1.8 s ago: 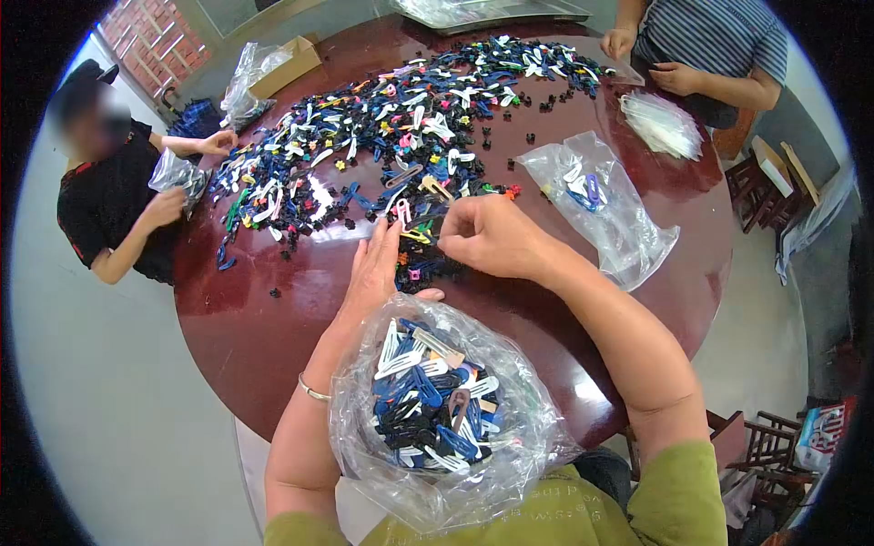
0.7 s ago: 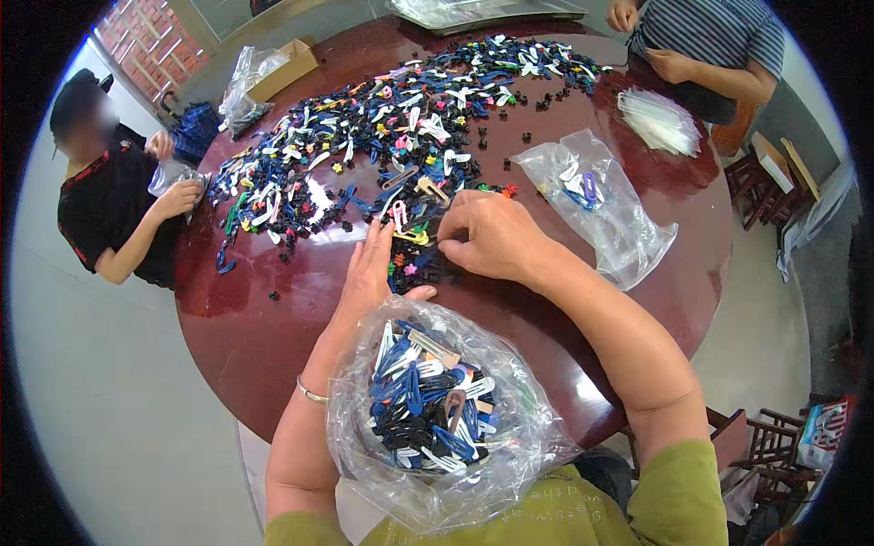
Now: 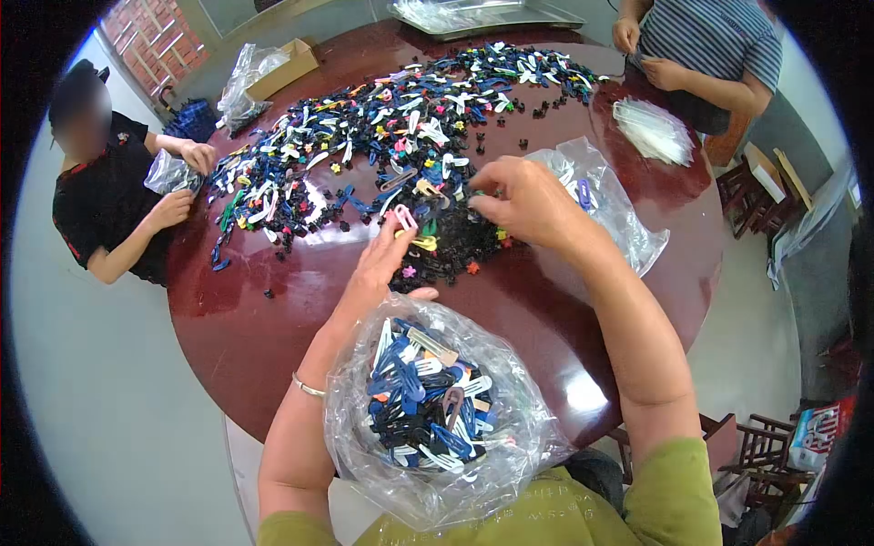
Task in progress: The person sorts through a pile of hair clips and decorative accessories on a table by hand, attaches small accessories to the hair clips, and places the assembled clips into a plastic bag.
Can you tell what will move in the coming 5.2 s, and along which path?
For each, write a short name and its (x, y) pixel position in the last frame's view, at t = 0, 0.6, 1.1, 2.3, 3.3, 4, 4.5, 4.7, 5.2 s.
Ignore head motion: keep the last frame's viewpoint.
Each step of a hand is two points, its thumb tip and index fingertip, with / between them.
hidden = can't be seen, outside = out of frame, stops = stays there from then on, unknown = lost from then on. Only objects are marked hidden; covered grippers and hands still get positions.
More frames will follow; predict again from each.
green hair clip: (427, 229) (432, 242) (437, 209) (401, 341) stops
yellow hair clip: (421, 242) (421, 242) (421, 242) (432, 240) (390, 388) stops
light pink hair clip: (406, 220) (406, 220) (406, 220) (406, 220) (409, 233) (418, 203) (478, 429) stops
left hand: (431, 295)/(413, 228) (415, 280)/(405, 232) (419, 281)/(407, 237) (419, 278)/(400, 234) (408, 273)/(397, 248) (368, 283)/(381, 277) (389, 315)/(380, 315) (393, 311)/(385, 310) (378, 333)/(376, 319)
right hand: (479, 203)/(477, 188) (444, 248)/(444, 231) (465, 196)/(468, 196) (461, 249)/(460, 248) (435, 236)/(443, 225) (440, 206)/(444, 203) (471, 348)/(474, 317) (482, 370)/(489, 335) (517, 327)/(501, 313)

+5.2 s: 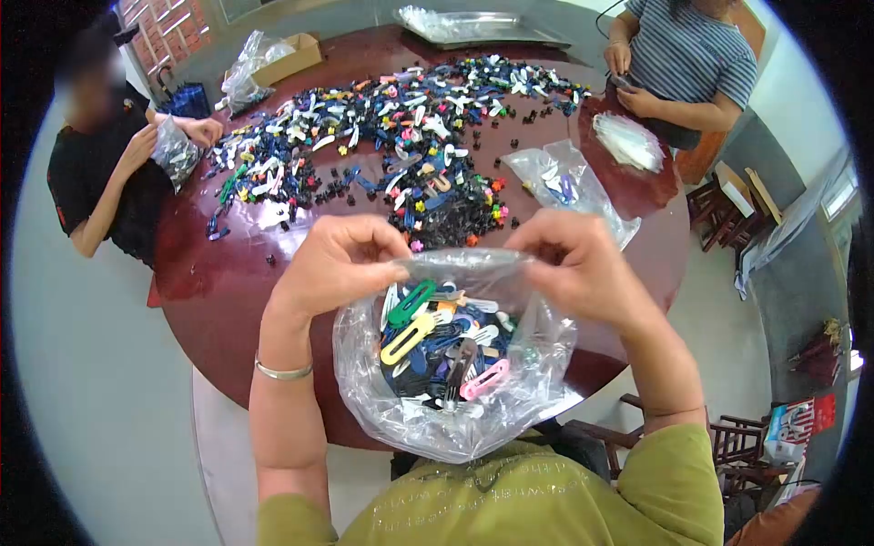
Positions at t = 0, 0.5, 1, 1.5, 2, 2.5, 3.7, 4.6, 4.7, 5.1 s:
beige hair clip: (438, 184) (438, 184) (438, 184) (455, 192) (471, 200) (471, 201) (445, 299) stops
blue snap hair clip: hidden hidden hidden hidden hidden hidden (453, 229) (415, 338) stops
left hand: (404, 275)/(404, 261) (387, 215)/(385, 205) (430, 258)/(411, 202) (437, 257)/(400, 187) (450, 242)/(420, 182) (445, 263)/(430, 200) (439, 240)/(439, 208) (410, 215)/(409, 199) (411, 219)/(412, 202) (416, 226)/(412, 205)
right hand: (528, 267)/(514, 256) (511, 213)/(494, 218) (442, 161)/(477, 138) (417, 199)/(418, 177) (461, 202)/(463, 173) (474, 207)/(481, 193) (474, 220)/(470, 205) (471, 220)/(468, 208) (465, 221)/(465, 212) (469, 197)/(470, 199)

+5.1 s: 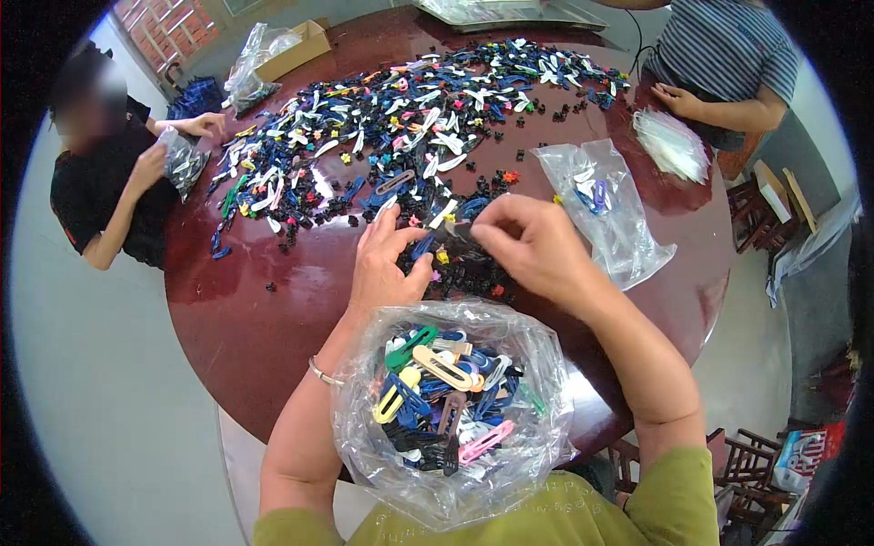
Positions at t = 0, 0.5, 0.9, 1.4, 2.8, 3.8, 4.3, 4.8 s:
dark brown hair clip: (462, 232) (450, 359) (450, 359) (450, 359) hidden hidden hidden hidden
translucent gray hair clip: hidden hidden hidden (459, 236) (463, 274) (456, 367) (456, 367) hidden
translucent cream hair clip: hidden hidden hidden hidden (431, 219) (428, 217) (423, 216) (462, 220)
blue snap hair clip: hidden hidden hidden hidden hidden (475, 242) (456, 317) (440, 368)
left hand: (422, 257)/(418, 232) (413, 247)/(416, 239) (416, 246)/(419, 230) (427, 251)/(427, 221) (436, 240)/(423, 228) (407, 226)/(406, 220) (398, 224)/(398, 220) (407, 226)/(407, 213)
right hand: (479, 233)/(482, 233) (480, 264)/(484, 252) (488, 236)/(495, 234) (482, 243)/(482, 233) (478, 295)/(492, 291) (484, 244)/(487, 234) (476, 310)/(473, 297) (478, 234)/(479, 224)

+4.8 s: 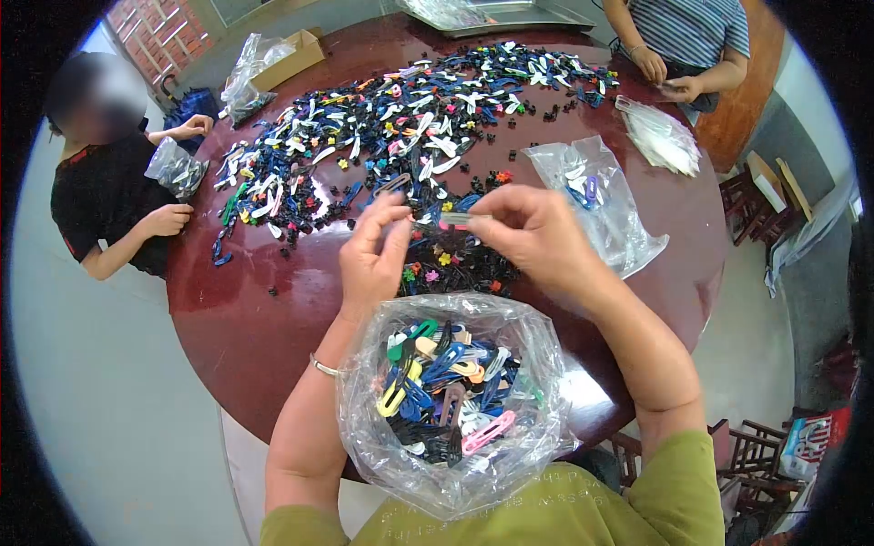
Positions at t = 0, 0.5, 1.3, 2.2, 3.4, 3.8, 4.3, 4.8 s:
bright pink hair clip: (457, 225) (461, 223) (433, 346) stops
translucent cream hair clip: (457, 218) (440, 388) stops
white snap hair clip: hidden hidden hidden (506, 203) (413, 438) stops
white snap hair clip: hidden hidden hidden (500, 218) (507, 205) (462, 353) (463, 371) (463, 371)
dark blue hair clip: hidden hidden hidden hidden hidden hidden (496, 203) (466, 207)
left hand: (405, 226)/(404, 213) (432, 252)/(431, 226) (433, 253)/(431, 221) (437, 258)/(438, 238) stops
right hand: (472, 229)/(473, 221) (474, 230)/(482, 218) (498, 222)/(497, 203) (510, 188)/(515, 196) (521, 197)/(517, 193) (497, 235)/(486, 225) (515, 204)/(518, 198) (484, 218)/(483, 199)

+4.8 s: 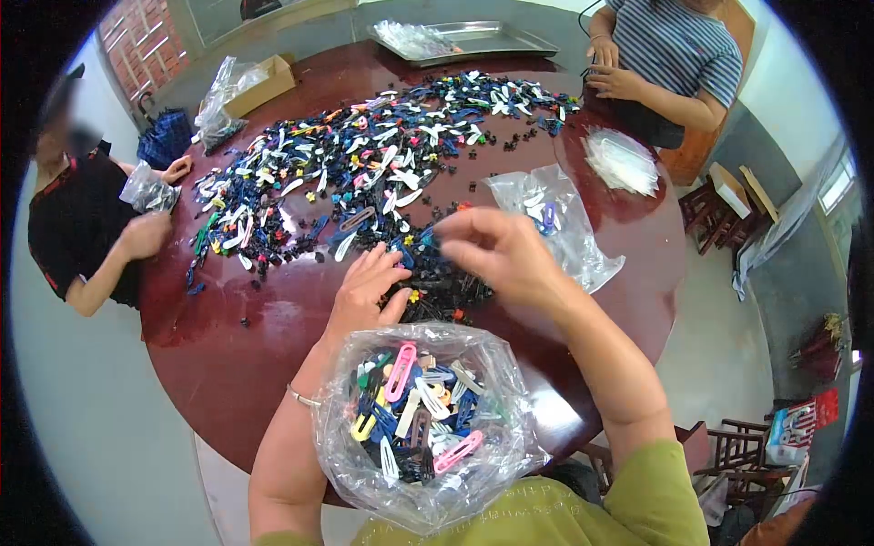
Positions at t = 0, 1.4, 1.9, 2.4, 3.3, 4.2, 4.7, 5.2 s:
dark blue hair clip: (427, 240) (416, 373) stops
left hand: (403, 293)/(404, 273) (400, 286)/(398, 266) (397, 284)/(394, 261) (363, 258)/(346, 238) (423, 316)/(394, 244) (413, 295)/(380, 233) (397, 276)/(386, 235) (390, 276)/(394, 247)
right hand: (444, 251)/(443, 233) (457, 256)/(457, 247) (445, 279)/(440, 261) (445, 260)/(438, 244) (433, 290)/(436, 237) (461, 249)/(472, 214) (457, 275)/(459, 232) (440, 261)/(442, 252)

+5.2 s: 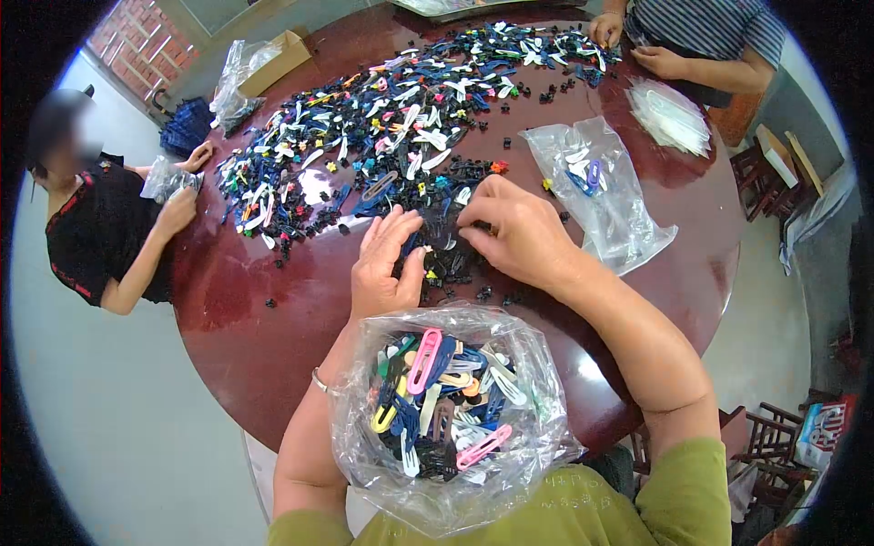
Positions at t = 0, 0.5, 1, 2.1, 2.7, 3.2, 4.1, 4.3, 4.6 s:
left hand: (415, 250)/(417, 217) (413, 248)/(405, 235) (410, 246)/(403, 234) (406, 248)/(403, 234) (412, 249)/(406, 230) (389, 243)/(392, 225) (415, 252)/(411, 240) (389, 238)/(380, 211) (372, 233)/(363, 210)
right hand: (470, 230)/(471, 220) (469, 266)/(469, 255) (467, 232)/(463, 223) (491, 238)/(499, 236) (460, 243)/(453, 232) (462, 240)/(456, 227) (444, 247)/(440, 225) (451, 233)/(451, 224) (457, 270)/(446, 250)

